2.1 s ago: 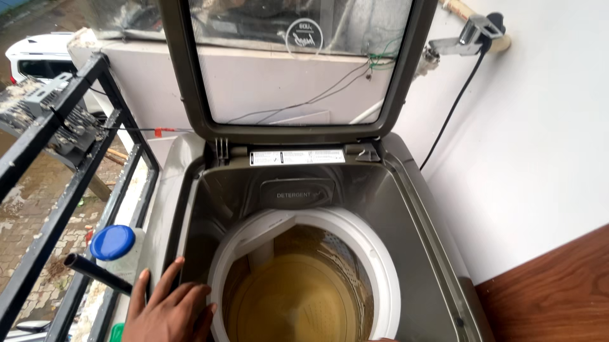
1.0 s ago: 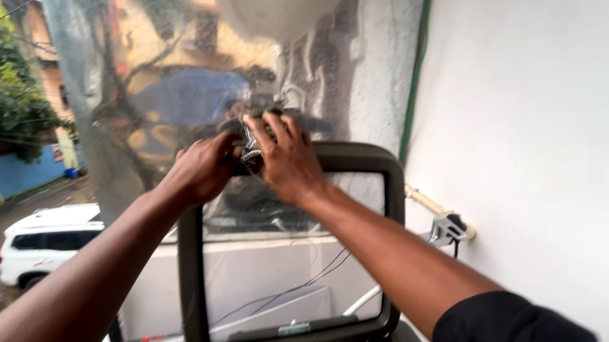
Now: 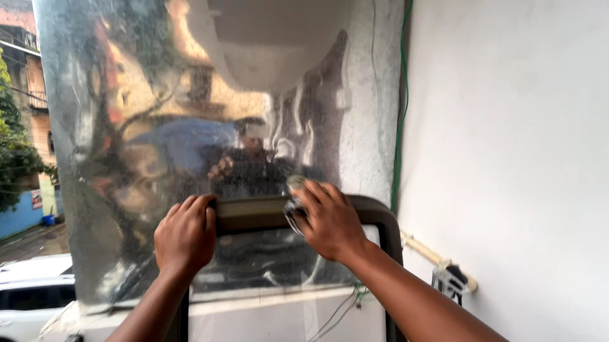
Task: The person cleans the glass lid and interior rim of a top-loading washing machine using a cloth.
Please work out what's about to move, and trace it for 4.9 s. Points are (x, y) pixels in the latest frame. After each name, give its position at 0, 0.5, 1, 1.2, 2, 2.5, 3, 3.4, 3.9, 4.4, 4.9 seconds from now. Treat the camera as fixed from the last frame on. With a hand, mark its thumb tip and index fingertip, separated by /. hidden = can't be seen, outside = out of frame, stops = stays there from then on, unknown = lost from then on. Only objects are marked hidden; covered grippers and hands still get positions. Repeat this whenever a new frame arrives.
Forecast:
grey patterned cloth: (301, 201) (253, 209) (353, 214) (345, 209) (342, 217) (270, 210) (360, 215) (383, 260) (397, 286) outside outside
left hand: (208, 207)/(211, 199) (211, 208)/(212, 202) (210, 209)/(211, 203) (209, 209)/(210, 204) (211, 209)/(214, 202) (247, 206)/(243, 201) (240, 203)/(238, 196) (240, 199)/(237, 196) (294, 195)/(293, 182) (298, 189)/(297, 178) (300, 189)/(296, 179)
right hand: (296, 219)/(297, 191) (255, 236)/(245, 197) (346, 235)/(350, 204) (332, 218)/(342, 199) (331, 232)/(339, 205) (262, 232)/(263, 199) (352, 212)/(364, 196) (375, 266)/(406, 237) (386, 324)/(379, 277) outside outside

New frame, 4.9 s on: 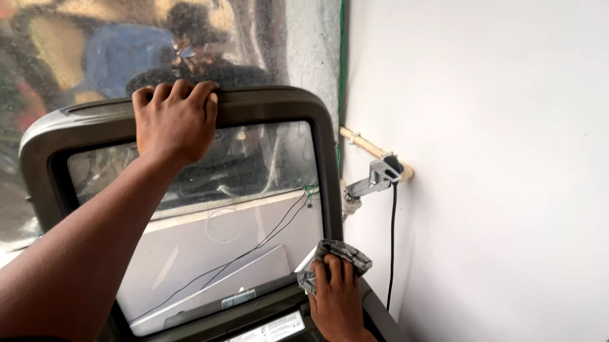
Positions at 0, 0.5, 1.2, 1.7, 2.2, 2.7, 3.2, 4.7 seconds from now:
grey patterned cloth: (334, 264) (318, 273) (206, 336) (242, 306) (162, 331) (102, 199) (144, 280) (146, 274)
left hand: (212, 98)/(210, 87) (134, 115)/(105, 104) (121, 215)/(64, 198) (91, 235)/(97, 228) (88, 244)/(102, 237) (76, 258)/(111, 249) (49, 261)/(110, 247) (99, 277)/(124, 264)
right hand: (309, 291)/(313, 264) (289, 300)/(294, 273) outside outside/(215, 315) outside (65, 263)/(45, 198) (135, 330)/(104, 306) (144, 315)/(110, 268)

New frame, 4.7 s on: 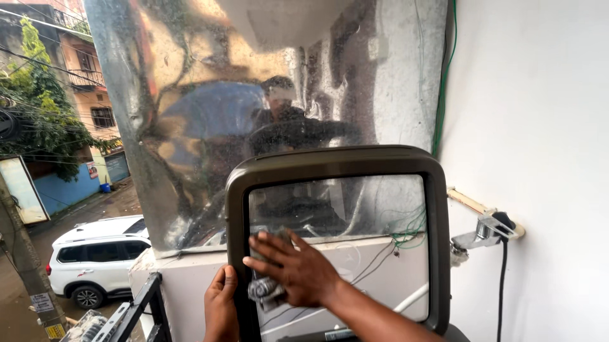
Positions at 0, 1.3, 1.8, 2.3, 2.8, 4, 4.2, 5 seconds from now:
grey patterned cloth: (269, 271) (398, 198) (279, 205) (321, 197) (396, 216) (340, 228) (394, 222) (274, 251)
left hand: (229, 267)/(244, 262) (240, 178)/(241, 161) (231, 174)/(240, 159) (232, 175)/(239, 158) (232, 181)/(234, 160) (233, 187)/(233, 164) stops
right hand: (264, 306)/(247, 259) (386, 214)/(394, 179) (260, 246)/(256, 209) (304, 233)/(298, 200) (374, 235)/(384, 203) (329, 261)/(326, 227) (372, 251)/(375, 217) (255, 293)/(249, 258)

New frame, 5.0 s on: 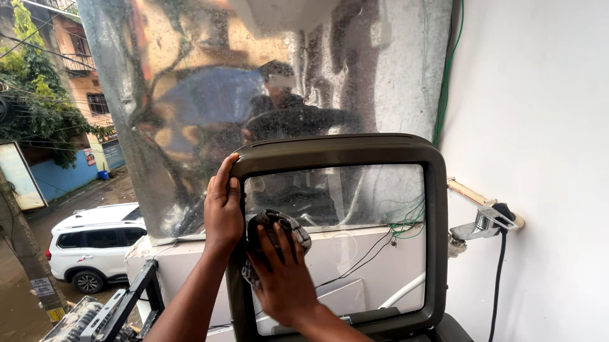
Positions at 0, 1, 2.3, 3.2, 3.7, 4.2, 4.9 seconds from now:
grey patterned cloth: (274, 242) (342, 233) (389, 238) (369, 232) (400, 219) (288, 247) (393, 255)
left hand: (234, 179)/(233, 154) (239, 178)/(237, 155) (235, 177)/(233, 153) (234, 174)/(230, 149) (241, 207)/(218, 181) (242, 212)/(221, 188) (239, 242)/(216, 219)
right hand: (255, 283)/(249, 249) (313, 259)/(326, 222) (354, 258)/(370, 229) (347, 267)/(350, 229) (369, 236)/(395, 206) (261, 293)/(262, 252) (370, 280)/(382, 247)

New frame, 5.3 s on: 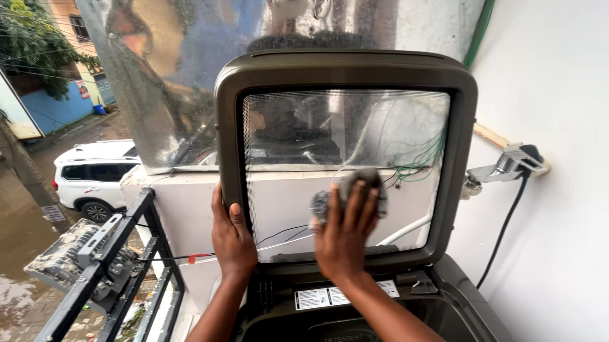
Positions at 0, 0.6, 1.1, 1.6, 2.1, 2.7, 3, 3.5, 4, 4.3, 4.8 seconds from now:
grey patterned cloth: (350, 198) (290, 228) (405, 228) (329, 228) (292, 238) (403, 234) (315, 238) (296, 158) (411, 142) (377, 135) (299, 61)
left hand: (235, 202)/(219, 181) (235, 204)/(220, 183) (236, 208)/(221, 188) (231, 211)/(225, 197) (233, 212)/(228, 198) (234, 212)/(229, 199) (235, 214)/(231, 199) (232, 226)/(230, 213) (221, 223)/(216, 210) (229, 145)/(205, 118) (224, 72)/(227, 59)
right hand: (317, 218)/(338, 187) (288, 268)/(267, 240) (378, 255)/(386, 222) (301, 257)/(308, 223) (283, 280)/(270, 252) (370, 254)/(383, 224) (292, 275)/(290, 244) (285, 207)/(273, 169) (378, 166)/(396, 132) (344, 156)/(366, 121) (271, 98)/(276, 45)

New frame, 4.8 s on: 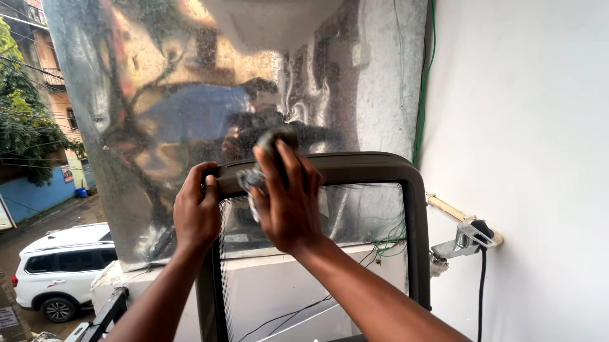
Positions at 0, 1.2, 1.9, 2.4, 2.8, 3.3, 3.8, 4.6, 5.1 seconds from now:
grey patterned cloth: (269, 166) (319, 173) (314, 173) (379, 171) (415, 210) (417, 281) (418, 171) (241, 166) (191, 255)
left hand: (211, 176)/(213, 165) (211, 182)/(212, 176) (210, 183)/(213, 176) (210, 178)/(211, 170) (208, 177)/(209, 170) (207, 175)/(208, 167) (214, 183)/(215, 166) (185, 200)/(206, 190) (141, 257)/(196, 273)
right hand: (249, 195)/(251, 158) (297, 189)/(303, 168) (310, 200)/(298, 166) (371, 179)/(377, 158) (404, 220)/(425, 185) (418, 324)/(397, 286) (393, 203)/(400, 172) (220, 203)/(211, 173) (204, 297)/(183, 290)

